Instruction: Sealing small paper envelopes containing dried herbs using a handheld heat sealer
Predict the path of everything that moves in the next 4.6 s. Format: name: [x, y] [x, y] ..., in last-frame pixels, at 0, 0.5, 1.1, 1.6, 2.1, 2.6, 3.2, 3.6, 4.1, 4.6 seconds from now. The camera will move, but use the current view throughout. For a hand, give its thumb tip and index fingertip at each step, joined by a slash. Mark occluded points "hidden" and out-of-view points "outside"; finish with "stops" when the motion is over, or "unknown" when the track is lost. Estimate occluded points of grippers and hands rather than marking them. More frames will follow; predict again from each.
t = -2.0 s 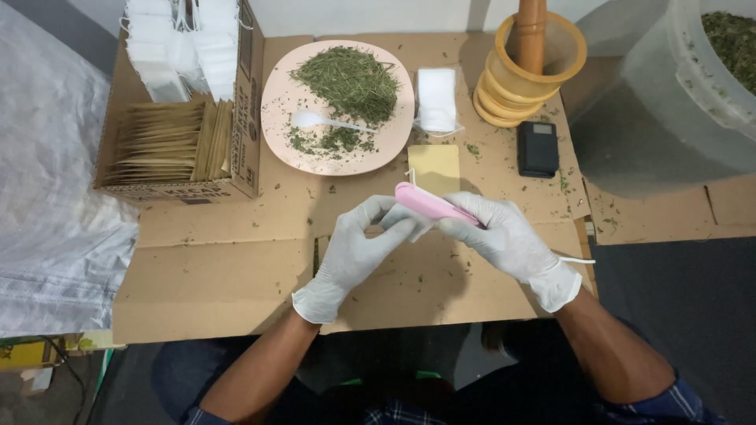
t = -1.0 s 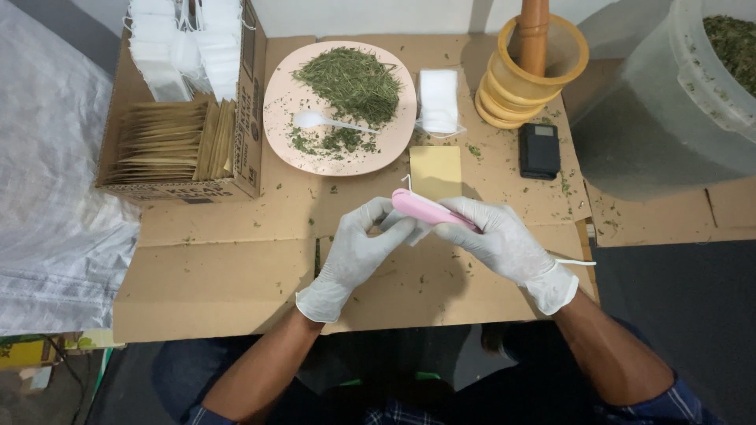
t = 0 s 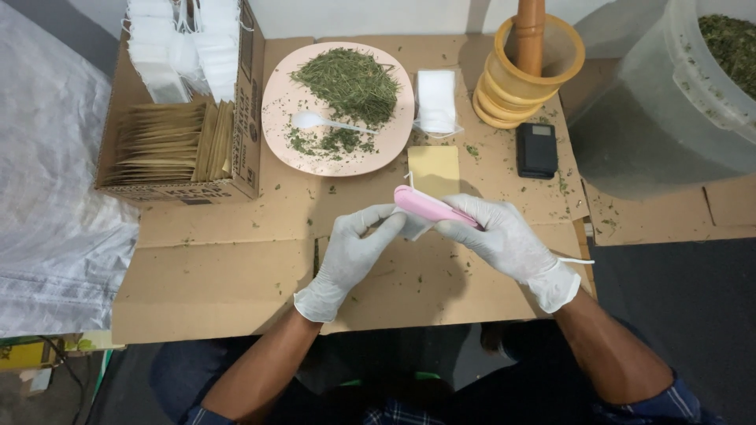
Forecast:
pink handheld heat sealer: [446, 213] [457, 210] [509, 191] [501, 192] [476, 213] stops
filled white tea bag: [412, 224] [405, 214] [390, 203] [359, 191] [354, 188] [350, 186] [346, 188] [346, 190] [373, 224] [386, 229]
small kraft paper envelope: [432, 171] [432, 171] [432, 171] [432, 171] [432, 171] [432, 171] [420, 186] [411, 194] [348, 261] [341, 267]
left hand: [401, 218]/[410, 215] [392, 213]/[401, 207] [376, 209]/[382, 198] [342, 194]/[350, 186] [341, 192]/[350, 186] [334, 190]/[343, 185] [331, 191]/[341, 187] [328, 192]/[337, 187] [352, 222]/[362, 221] [364, 232]/[375, 228]
right hand: [436, 227]/[430, 209] [442, 220]/[438, 181] [491, 205]/[515, 168] [486, 205]/[508, 168] [430, 223]/[432, 197] [435, 206]/[437, 195] [439, 219]/[447, 212] [475, 172]/[477, 168] [424, 220]/[407, 212] [409, 219]/[396, 207]

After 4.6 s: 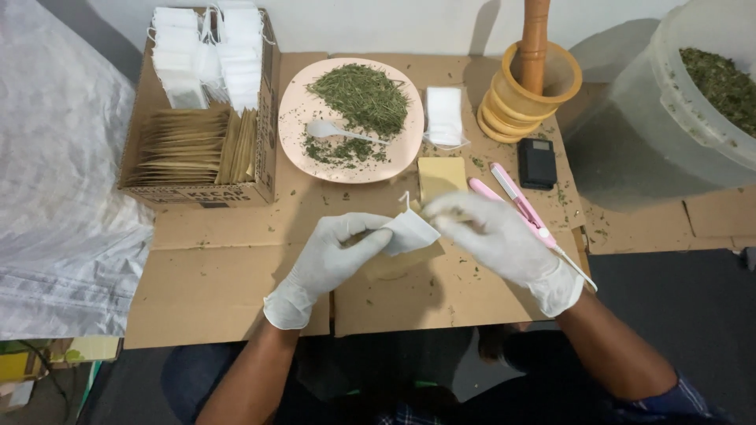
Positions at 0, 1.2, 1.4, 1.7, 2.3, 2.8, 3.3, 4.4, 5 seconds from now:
filled white tea bag: [409, 233] [400, 221] [403, 222] [400, 222] [399, 222] [432, 209] [421, 231] [402, 236] hidden
small kraft paper envelope: [411, 251] [393, 203] [399, 200] [393, 241] [394, 197] [396, 231] [389, 223] [392, 245] [394, 232]
left hand: [388, 235]/[397, 231] [381, 224]/[391, 220] [381, 226]/[392, 220] [380, 222]/[390, 218] [381, 219]/[391, 212] [378, 225]/[385, 230] [375, 221]/[369, 228] [383, 231]/[379, 236] [418, 259]/[408, 201]
right hand: [432, 223]/[419, 211] [413, 226]/[420, 164] [407, 229]/[403, 181] [405, 220]/[397, 215] [417, 222]/[398, 216] [428, 225]/[427, 212] [414, 227]/[418, 220] [396, 236]/[397, 228] [411, 244]/[413, 231]

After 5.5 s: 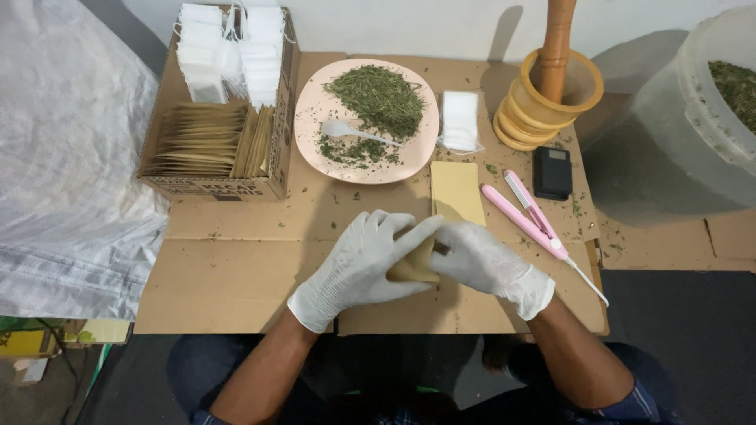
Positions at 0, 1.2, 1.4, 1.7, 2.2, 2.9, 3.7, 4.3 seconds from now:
filled white tea bag: hidden [435, 237] [450, 224] [485, 196] [452, 229] [432, 212] [413, 199] [403, 201]
small kraft paper envelope: [413, 257] [413, 252] [412, 252] [406, 243] [406, 245] [402, 236] [396, 226] [387, 223]
left hand: [426, 286]/[443, 218] [422, 276]/[431, 213] [417, 277]/[429, 212] [419, 268]/[414, 198] [424, 273]/[414, 196] [427, 267]/[404, 185] [423, 254]/[393, 182] [421, 241]/[384, 181]
right hand: [419, 260]/[429, 256] [426, 254]/[433, 229] [428, 259]/[429, 230] [486, 205]/[483, 184] [464, 221]/[453, 204] [440, 217]/[435, 199] [413, 217]/[409, 202] [415, 222]/[406, 209]

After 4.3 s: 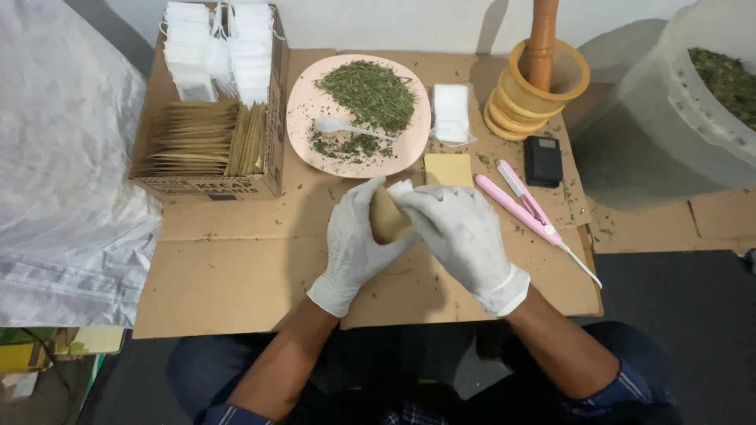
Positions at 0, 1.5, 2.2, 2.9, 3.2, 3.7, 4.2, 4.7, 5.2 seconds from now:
filled white tea bag: [402, 192] [387, 204] hidden hidden hidden hidden hidden hidden hidden
small kraft paper envelope: [386, 216] [374, 214] [372, 212] [370, 218] [373, 213] [374, 217] [388, 219] [393, 201] [399, 203]
left hand: [420, 233]/[382, 174] [391, 212]/[371, 178] [393, 207]/[371, 178] [386, 216]/[368, 184] [380, 221]/[368, 186] [372, 229]/[371, 194] [396, 230]/[390, 199] [375, 232]/[375, 182] [367, 223]/[378, 215]
right hand: [414, 213]/[405, 200] [388, 220]/[392, 204] [379, 223]/[380, 202] [371, 228]/[380, 221] [374, 228]/[389, 223] [371, 242]/[386, 239] [391, 233]/[402, 230] [414, 206]/[401, 204] [414, 213]/[395, 217]

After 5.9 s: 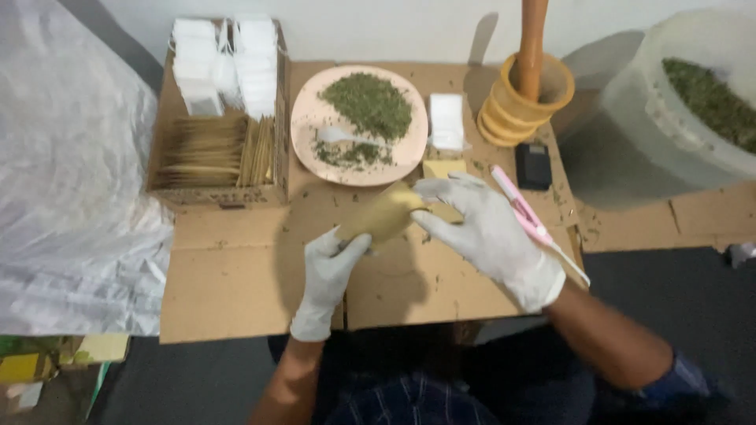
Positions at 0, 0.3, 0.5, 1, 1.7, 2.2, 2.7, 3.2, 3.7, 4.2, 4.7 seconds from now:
pink handheld heat sealer: [520, 210] [520, 210] [520, 210] [520, 210] [520, 210] [520, 210] [520, 210] [520, 210] [520, 210] [514, 200] [472, 213]
small kraft paper envelope: [382, 215] [387, 212] [395, 219] [404, 229] [397, 246] [395, 256] [389, 261] [394, 248] [410, 227] [374, 223] [397, 222]
left hand: [364, 236]/[368, 234] [373, 237]/[379, 225] [382, 250]/[384, 239] [382, 217]/[383, 211] [387, 215]/[392, 201] [386, 215]/[394, 211] [379, 228]/[388, 223] [391, 220]/[403, 192] [410, 231]/[412, 205] [371, 226]/[368, 206] [396, 228]/[395, 211]
right hand: [414, 217]/[412, 188] [406, 207]/[416, 179] [405, 200]/[412, 194] [409, 204]/[413, 200] [413, 216]/[406, 205] [421, 234]/[413, 223] [410, 232]/[405, 216] [405, 219]/[403, 213] [430, 206]/[431, 211] [500, 219]/[524, 191] [457, 239]/[462, 193]

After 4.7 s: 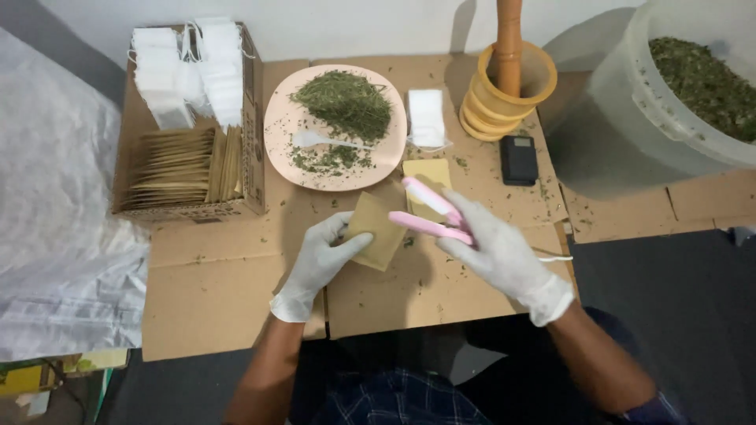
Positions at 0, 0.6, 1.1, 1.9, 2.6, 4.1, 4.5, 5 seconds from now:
pink handheld heat sealer: [446, 224] [408, 218] [405, 220] [402, 221] [399, 217] [403, 202] [407, 197] [414, 190]
small kraft paper envelope: [376, 230] [378, 234] [377, 240] [380, 240] [377, 247] [378, 225] [380, 220] [379, 210]
left hand: [375, 237]/[374, 219] [378, 237]/[378, 224] [372, 237]/[369, 192] [388, 232]/[389, 205] [387, 231]/[389, 194] [369, 224]/[373, 211] [361, 224]/[370, 213] [374, 227]/[376, 208]
right hand: [438, 245]/[442, 197] [409, 237]/[408, 202] [406, 235]/[404, 208] [405, 237]/[404, 215] [400, 231]/[398, 215] [404, 215]/[405, 194] [407, 210]/[405, 186] [410, 202]/[403, 178]

